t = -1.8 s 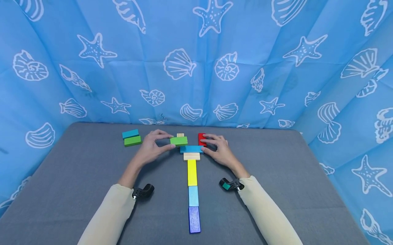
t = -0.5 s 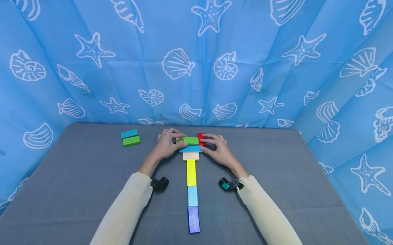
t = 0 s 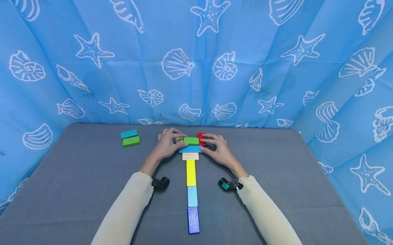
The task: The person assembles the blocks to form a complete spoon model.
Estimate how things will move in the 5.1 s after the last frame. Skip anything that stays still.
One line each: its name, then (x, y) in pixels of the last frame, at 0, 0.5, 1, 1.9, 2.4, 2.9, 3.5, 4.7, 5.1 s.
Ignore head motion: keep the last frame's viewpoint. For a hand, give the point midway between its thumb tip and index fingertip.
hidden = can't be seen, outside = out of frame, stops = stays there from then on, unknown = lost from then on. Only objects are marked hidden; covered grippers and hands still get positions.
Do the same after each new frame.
left hand: (191, 140) (190, 140) (190, 142) (184, 139) (162, 138) (144, 137) (136, 139) (137, 142) (137, 142)

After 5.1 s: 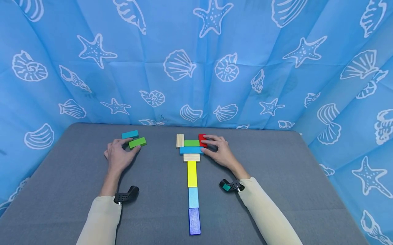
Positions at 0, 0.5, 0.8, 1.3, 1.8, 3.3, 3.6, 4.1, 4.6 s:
green wooden block: (138, 142) (138, 142) (141, 140) (150, 136) (164, 137) (189, 134) (191, 134) stops
left hand: (138, 143) (139, 143) (142, 140) (152, 137) (166, 139) (191, 134) (194, 133) stops

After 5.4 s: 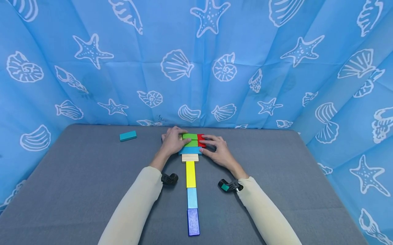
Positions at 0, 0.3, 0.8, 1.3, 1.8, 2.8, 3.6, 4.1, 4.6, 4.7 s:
left hand: (193, 136) (193, 136) (189, 134) (173, 132) (149, 132) (131, 134) stops

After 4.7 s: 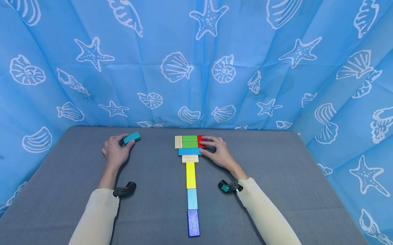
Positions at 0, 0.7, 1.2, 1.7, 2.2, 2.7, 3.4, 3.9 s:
teal wooden block: (131, 137) (146, 133) (166, 129) (184, 128) (188, 131) (188, 131) (190, 133) hidden
left hand: (133, 138) (149, 133) (170, 129) (188, 127) (192, 129) stops

